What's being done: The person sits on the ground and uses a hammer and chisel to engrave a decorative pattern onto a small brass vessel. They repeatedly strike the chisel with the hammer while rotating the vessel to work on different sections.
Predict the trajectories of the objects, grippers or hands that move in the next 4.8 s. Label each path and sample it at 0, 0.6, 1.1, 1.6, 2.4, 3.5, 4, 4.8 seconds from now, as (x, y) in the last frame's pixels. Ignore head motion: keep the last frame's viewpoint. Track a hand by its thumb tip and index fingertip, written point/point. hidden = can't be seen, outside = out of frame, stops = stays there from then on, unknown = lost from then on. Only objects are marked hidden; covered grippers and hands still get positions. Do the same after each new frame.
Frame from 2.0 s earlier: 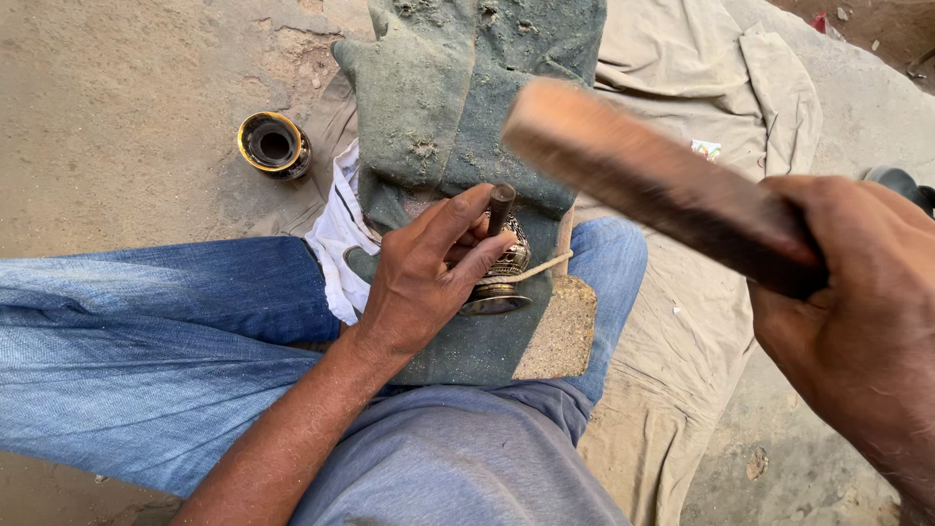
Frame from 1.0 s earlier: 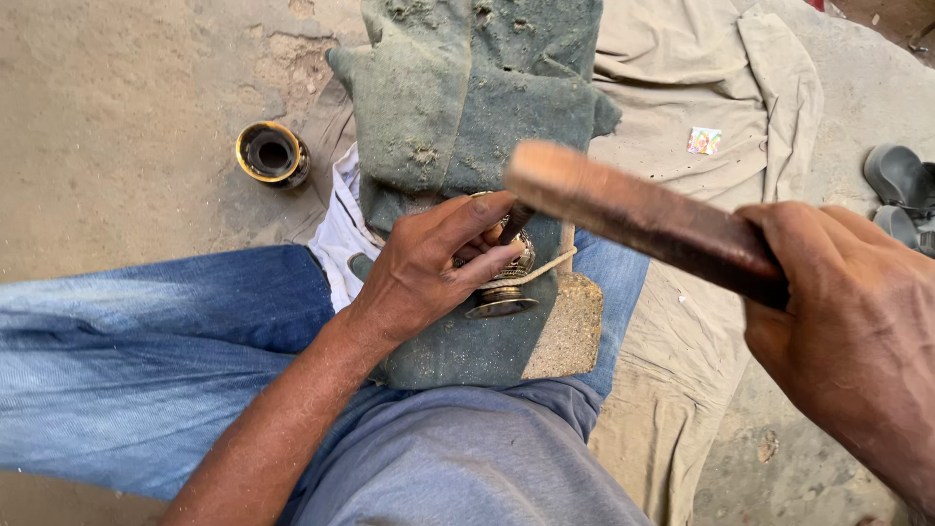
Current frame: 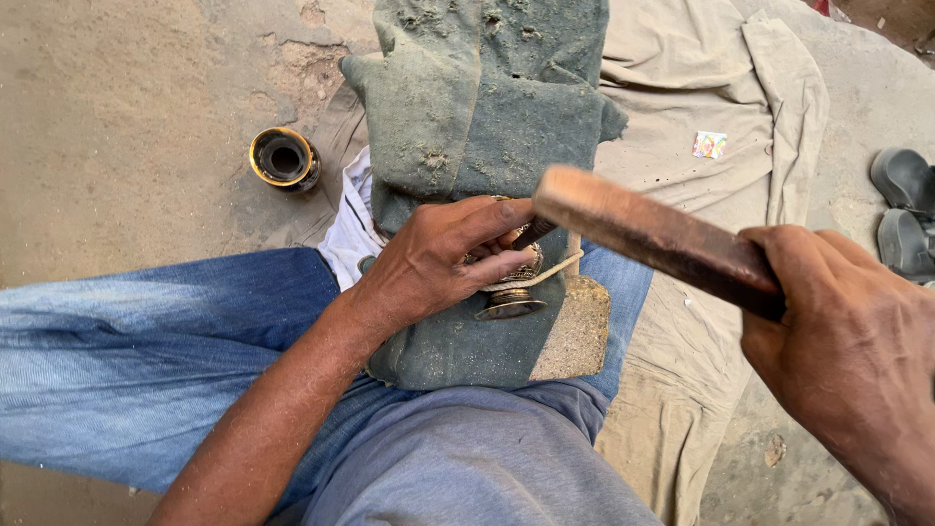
wooden mallet stick: (665, 241) (669, 251) (750, 220) (656, 194) (644, 190) (660, 217) (656, 227) (649, 227)
metal chisel: (532, 234) (532, 238) (542, 237) (490, 221) (500, 231) (510, 233) (512, 236) (515, 240)
left hand: (526, 267)/(543, 206) (526, 265)/(549, 208) (530, 267)/(552, 211) (506, 253)/(485, 201) (509, 262)/(501, 203) (509, 266)/(514, 213) (514, 266)/(519, 222) (517, 265)/(525, 220)
right hand: (754, 290)/(758, 256) (754, 295)/(760, 264) (743, 284)/(778, 264) (743, 270)/(760, 220) (739, 251)/(760, 205) (752, 270)/(768, 237) (754, 271)/(761, 227) (741, 271)/(745, 247)

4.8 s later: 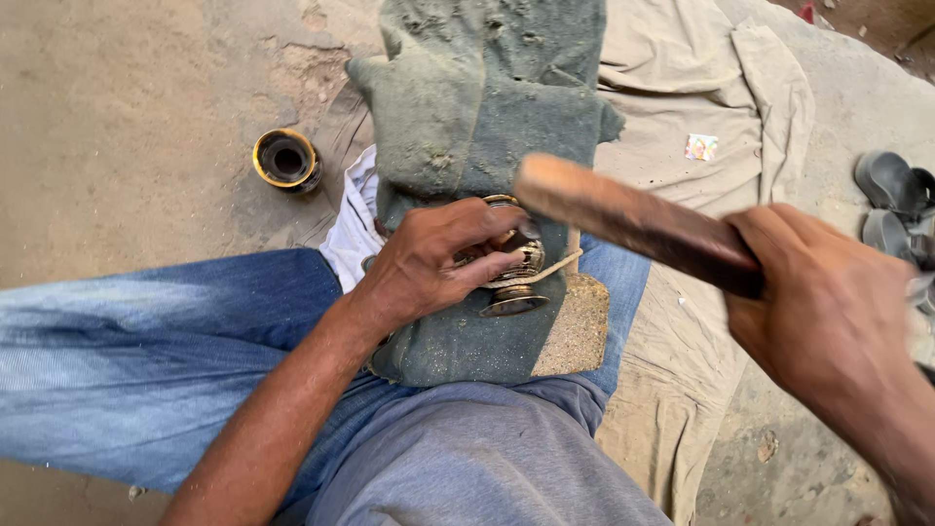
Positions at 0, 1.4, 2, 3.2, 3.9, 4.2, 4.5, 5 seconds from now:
wooden mallet stick: (646, 225) (691, 214) (755, 143) (635, 191) (725, 183) (673, 244) (718, 194) (668, 184)
metal chisel: (517, 238) (515, 224) (474, 213) (496, 228) (519, 215) (515, 226) (518, 218) (545, 217)
left hand: (519, 263)/(527, 219) (518, 251)/(515, 196) (503, 242)/(475, 206) (512, 251)/(498, 206) (526, 246)/(515, 201) (524, 248)/(516, 201) (520, 248)/(514, 201) (541, 250)/(539, 203)
right hand: (735, 267)/(739, 243) (735, 297)/(747, 204) (722, 263)/(748, 150) (723, 270)/(704, 168) (748, 280)/(769, 181) (734, 287)/(722, 197) (729, 279)/(750, 192) (673, 289)/(698, 199)

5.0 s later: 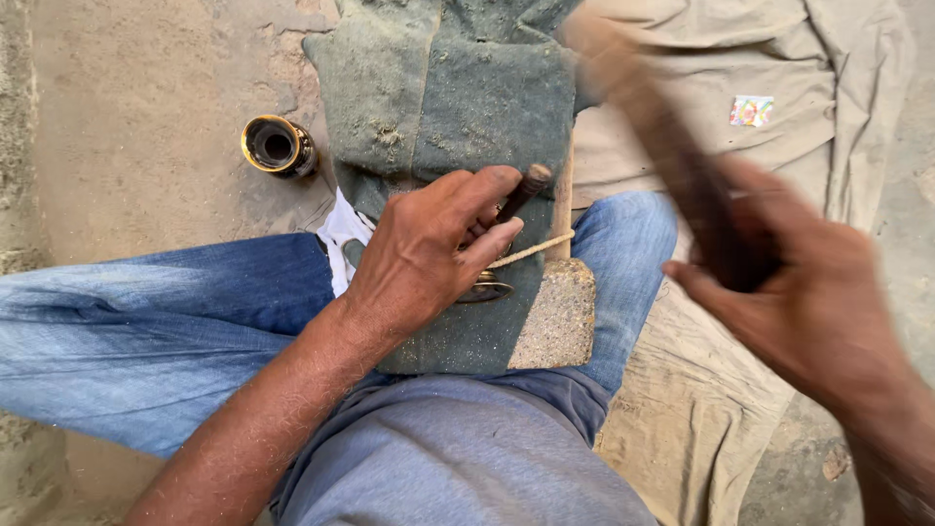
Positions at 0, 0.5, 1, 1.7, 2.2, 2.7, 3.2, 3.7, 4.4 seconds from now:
wooden mallet stick: (675, 153) (697, 203) (820, 197) (792, 238) (696, 225) (710, 198) (863, 218) (860, 112) (884, 97)
metal chisel: (520, 196) (520, 200) (528, 178) (569, 218) (551, 203) (546, 207) (521, 193) (516, 187) (499, 200)
left hand: (517, 232)/(511, 180) (515, 234)/(515, 178) (527, 223)/(533, 157) (533, 257)/(574, 207) (530, 246)/(558, 182) (522, 248)/(548, 194) (507, 238)/(526, 171) (506, 237)/(511, 173) (491, 238)/(503, 176)
right hand: (681, 277)/(713, 170) (729, 296)/(744, 205) (700, 291)/(766, 242) (681, 301)/(706, 272) (736, 287)/(732, 247) (757, 260)/(760, 219) (780, 254)/(823, 203) (768, 205)/(794, 143) (754, 191)/(808, 121)

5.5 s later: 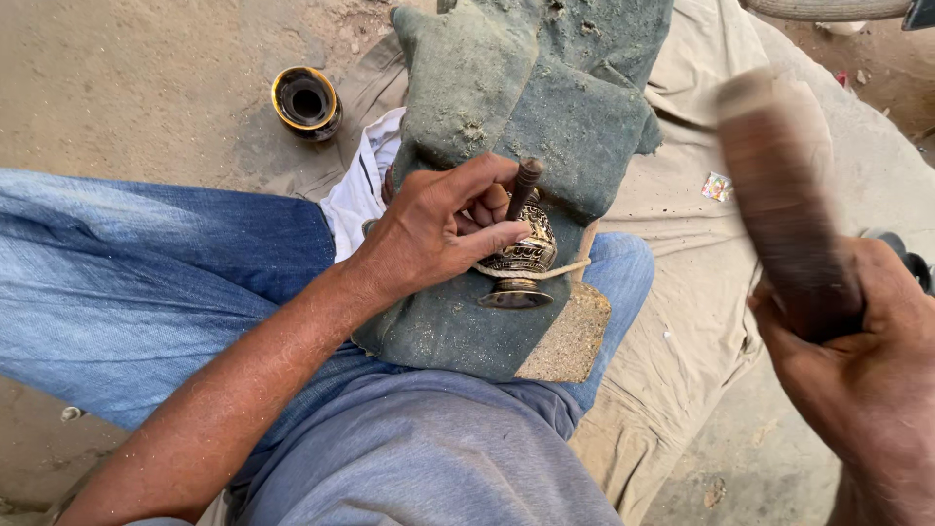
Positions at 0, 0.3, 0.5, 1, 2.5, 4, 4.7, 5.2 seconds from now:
wooden mallet stick: (789, 212) (746, 236) (746, 231) (832, 287) (580, 309) (695, 322) (611, 318) (761, 297)
metal chisel: (522, 190) (538, 211) (543, 215) (454, 159) (429, 258) (581, 252) (571, 259) (567, 235)
engraved brass vessel: (520, 248) (520, 248) (520, 248) (520, 248) (520, 248) (533, 253) (536, 252) (549, 253)
left hand: (522, 236)/(521, 182) (532, 249)/(546, 190) (532, 252)/(545, 194) (473, 209)/(461, 151) (441, 290)/(435, 259) (548, 267)/(582, 235) (540, 272)/(576, 243) (547, 262)/(573, 217)
right hand: (761, 298)/(799, 270) (803, 321)/(823, 265) (801, 310)/(828, 243) (720, 309)/(770, 273) (596, 227)/(599, 205) (628, 368)/(652, 362) (593, 377)/(620, 372) (659, 369)/(694, 336)

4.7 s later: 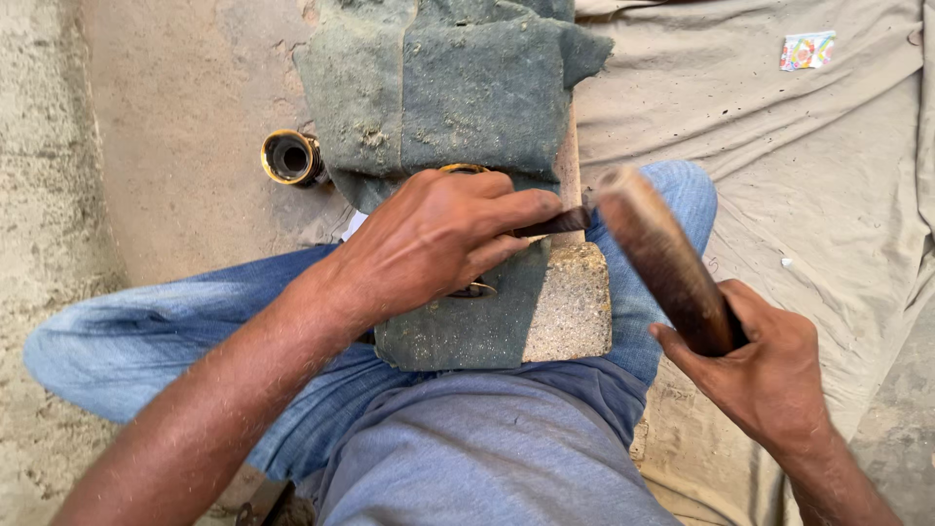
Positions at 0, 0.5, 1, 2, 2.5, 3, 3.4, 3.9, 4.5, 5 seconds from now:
wooden mallet stick: (672, 266) (831, 196) (635, 251) (650, 267) (672, 309) (839, 216) (801, 131) (699, 185) (813, 142) (790, 94)
metal chisel: (552, 224) (531, 201) (511, 213) (432, 203) (388, 197) (501, 187) (502, 188) (515, 198) (523, 198) (481, 175)
left hand: (522, 247)/(551, 204) (519, 236)/(531, 180) (501, 245)/(515, 189) unknown
right hand: (667, 339)/(701, 327) (713, 322)/(751, 270) (694, 332)/(718, 302) (601, 286)/(621, 264) (637, 305)/(647, 284) (710, 309)/(736, 267) (784, 232)/(802, 186) (794, 235)/(793, 175) (759, 217)/(783, 179) (827, 212)/(865, 153)

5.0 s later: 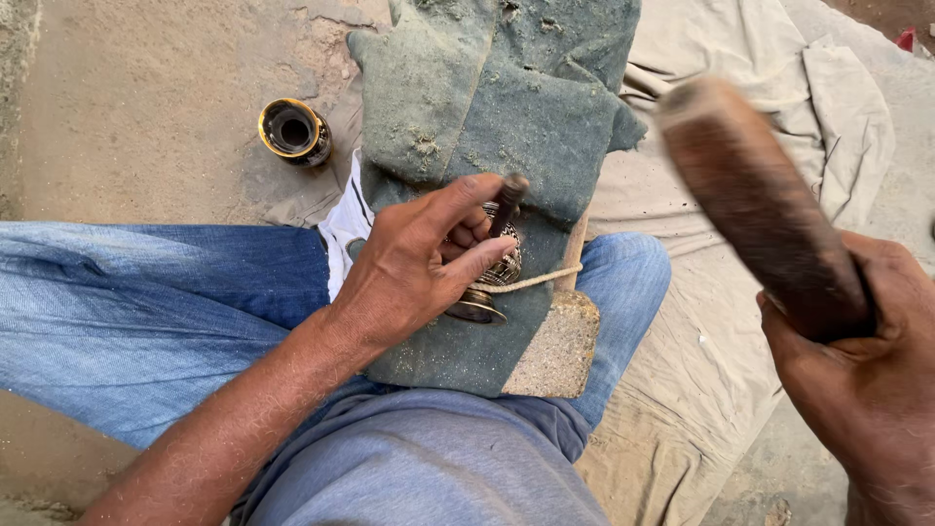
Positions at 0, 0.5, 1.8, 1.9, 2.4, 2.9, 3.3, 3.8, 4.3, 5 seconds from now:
wooden mallet stick: (767, 212) (809, 185) (760, 136) (806, 125) (697, 225) (829, 174) (792, 95) (802, 105) (923, 156) (639, 134)
metal chisel: (504, 206) (527, 224) (511, 212) (514, 212) (516, 223) (508, 211) (492, 199) (501, 210) (469, 203) (477, 206)
left hand: (508, 253)/(506, 186) (520, 263)/(533, 198) (511, 256)/(508, 190) (512, 256)/(512, 190) (514, 257)/(522, 193) (508, 256)/(510, 190) (501, 247)/(487, 178) (505, 256)/(497, 188) (491, 240)/(471, 182) (491, 245)/(467, 190)
right hand: (770, 310)/(807, 271) (772, 295)/(794, 257) (778, 244)/(810, 213) (761, 232)/(779, 216) (783, 270)/(797, 238) (784, 278)/(816, 243) (794, 212)/(809, 161) (802, 225)/(816, 162) (792, 226)/(829, 171) (780, 168)/(738, 109)

